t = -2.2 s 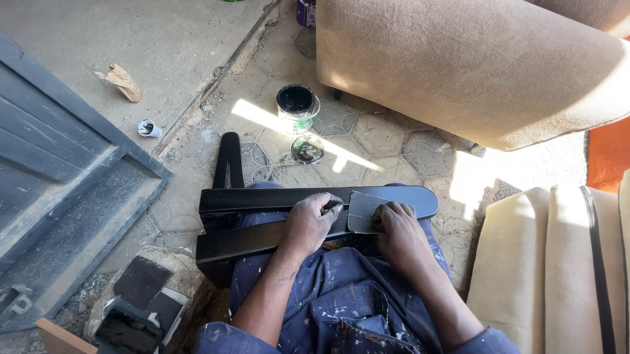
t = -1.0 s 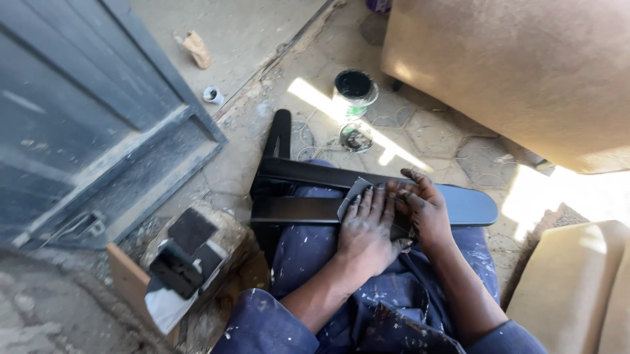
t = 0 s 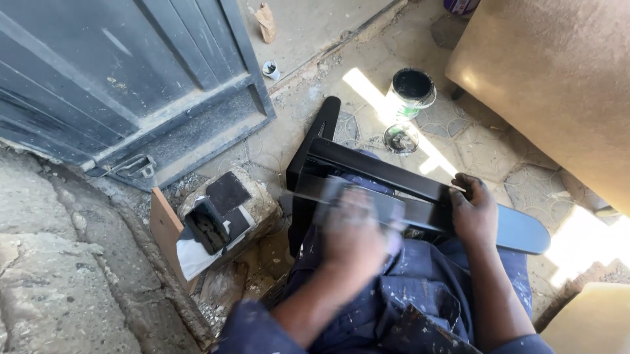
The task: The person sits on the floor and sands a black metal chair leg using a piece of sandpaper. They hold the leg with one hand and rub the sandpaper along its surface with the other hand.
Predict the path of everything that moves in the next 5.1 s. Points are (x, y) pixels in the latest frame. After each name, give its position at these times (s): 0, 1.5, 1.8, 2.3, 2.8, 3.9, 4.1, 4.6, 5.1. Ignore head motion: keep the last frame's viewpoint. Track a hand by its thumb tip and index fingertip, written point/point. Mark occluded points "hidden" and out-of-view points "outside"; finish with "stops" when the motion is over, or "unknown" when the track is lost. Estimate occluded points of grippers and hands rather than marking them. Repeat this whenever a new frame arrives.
black slotted chair leg: (379, 187) (366, 183) (379, 192) (381, 190) (391, 201) (395, 203) (386, 191) (379, 187) (383, 196)
gray and purple sandpaper: (359, 199) (417, 195) (324, 152) (338, 157) (407, 184) (401, 181) (341, 159) (416, 178) (381, 166)
left hand: (402, 216)/(369, 187) (424, 201)/(414, 178) (334, 158)/(314, 140) (331, 157)/(335, 143) (405, 187)/(411, 173) (399, 180)/(404, 174) (340, 159)/(343, 151) (457, 209)/(448, 179) (421, 182)/(407, 161)
right hand: (453, 192)/(458, 177) (464, 189)/(463, 173) (459, 187)/(460, 171) (476, 188)/(482, 170) (469, 190)/(476, 172) (475, 191)/(477, 172) (472, 192)/(474, 174) (482, 193)/(488, 174) (478, 191)/(484, 172)

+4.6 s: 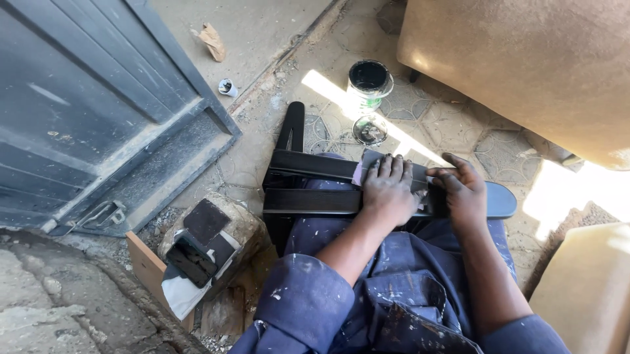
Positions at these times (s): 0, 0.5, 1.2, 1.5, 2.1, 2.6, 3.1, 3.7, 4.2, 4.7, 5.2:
black slotted chair leg: (345, 187) (351, 195) (336, 189) (334, 189) (350, 187) (344, 187) (337, 185) (360, 196) (364, 198) stops
gray and purple sandpaper: (379, 171) (342, 166) (364, 183) (440, 166) (438, 153) (451, 156) stops
left hand: (422, 193)/(409, 165) (383, 174)/(367, 156) (375, 217)/(375, 195) (402, 150)/(403, 142) (445, 186)/(437, 175) (404, 198)/(401, 194) (387, 194)/(385, 191) (377, 175)/(385, 166) (378, 184)/(386, 168) (379, 185)/(388, 166) (369, 184)/(384, 164)
right hand: (441, 173)/(444, 154) (438, 172)/(440, 153) (444, 172)/(446, 154) (430, 175)/(433, 154) (460, 162)/(442, 152) (459, 163)/(454, 148) (465, 161)/(456, 157) (464, 159)/(456, 154) (462, 165)/(460, 153) (462, 167)/(462, 155) (466, 161)/(459, 158)

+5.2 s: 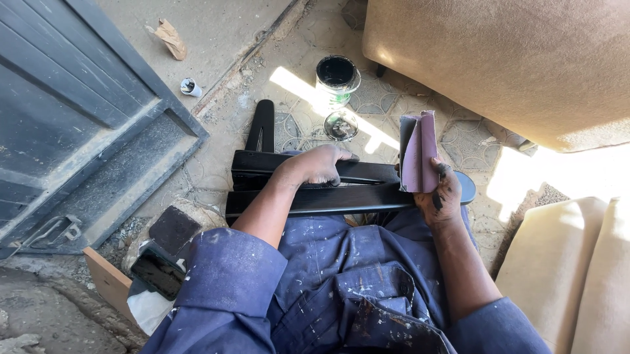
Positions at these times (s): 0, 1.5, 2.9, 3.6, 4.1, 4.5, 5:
black slotted chair leg: (335, 195) (335, 196) (334, 195) (336, 196) (337, 195) (336, 195) (307, 185)
small dark scraper blade: hidden hidden hidden (370, 179) (369, 178) (356, 180) (362, 179)
left hand: (338, 181)/(352, 160) (349, 180)/(356, 158) (358, 176)/(358, 154) (361, 176)/(361, 158) (358, 175)/(359, 157) (355, 174)/(357, 165) (358, 181)/(352, 184)

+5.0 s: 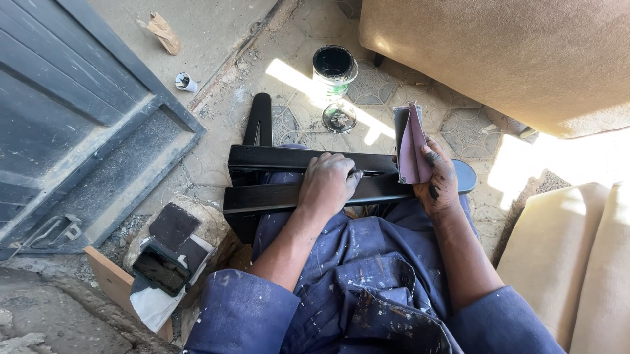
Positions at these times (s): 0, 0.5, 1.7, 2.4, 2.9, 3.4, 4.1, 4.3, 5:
black slotted chair leg: (305, 180) (304, 180) (300, 181) (300, 181) (338, 189) (330, 192) (333, 191) (329, 190) (324, 183)
left hand: (357, 175)/(351, 178) (364, 186)/(355, 180) (358, 180)/(352, 176) (346, 174)/(344, 173) (346, 169)/(342, 156) (345, 175)/(346, 152) (341, 176)/(343, 155) (332, 178)/(339, 155) (278, 176)/(287, 150)

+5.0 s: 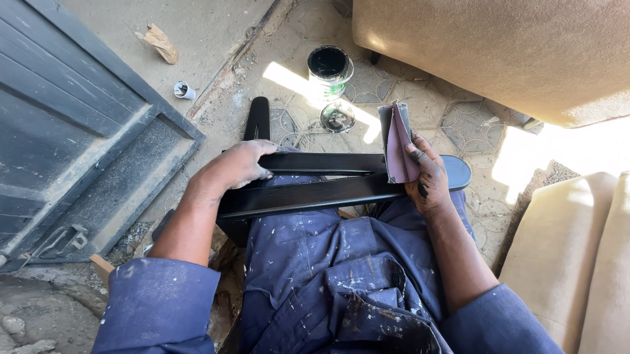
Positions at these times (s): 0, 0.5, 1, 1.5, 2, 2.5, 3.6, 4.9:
black slotted chair leg: (315, 184) (315, 182) (318, 183) (305, 178) (319, 184) (323, 181) (331, 179) (304, 181)
gray and purple sandpaper: (398, 144) (398, 143) (398, 143) (401, 144) (401, 142) (430, 138) (438, 160) (416, 169)
left hand: (269, 179)/(278, 153) (240, 179)/(237, 153) (299, 179)/(255, 159) (363, 206)/(348, 168) (317, 175)/(291, 154) (328, 187)/(298, 159) (321, 196)/(327, 185) (255, 183)/(233, 171)
right hand: (407, 146)/(404, 132) (406, 146)/(404, 132) (407, 146)/(405, 132) (411, 146)/(406, 132) (414, 146)/(408, 136) (425, 145)/(415, 126) (455, 183)/(438, 159) (419, 173)/(436, 162)

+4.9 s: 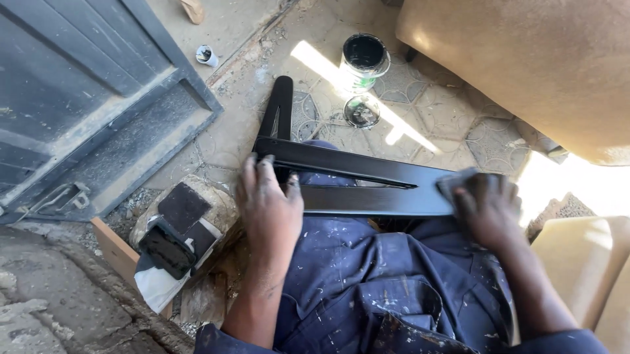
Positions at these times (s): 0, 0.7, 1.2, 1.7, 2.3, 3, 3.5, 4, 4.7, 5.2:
black slotted chair leg: (345, 182) (342, 189) (316, 198) (324, 194) (318, 191) (337, 195) (317, 193) (319, 185) (337, 180) (323, 182)
gray and purple sandpaper: (456, 185) (257, 168) (284, 170) (312, 173) (290, 165) (348, 151) (343, 188) (328, 199) (311, 198) (355, 211)
left hand: (292, 175)/(269, 157) (253, 197)/(244, 188) (253, 200)/(245, 188) (259, 198)/(252, 182) (244, 202)/(246, 192) (256, 203)/(250, 191) (213, 192)/(226, 204) (267, 206)/(241, 181) (245, 204)/(252, 190) (235, 201)/(257, 188)
right hand: (460, 190)/(477, 181) (253, 174)/(258, 134) (290, 174)/(279, 152) (316, 178)/(304, 163) (293, 166)/(294, 157) (369, 153)/(376, 139) (343, 214)/(352, 193) (335, 221)/(331, 183) (309, 223)/(303, 179) (341, 216)/(352, 196)

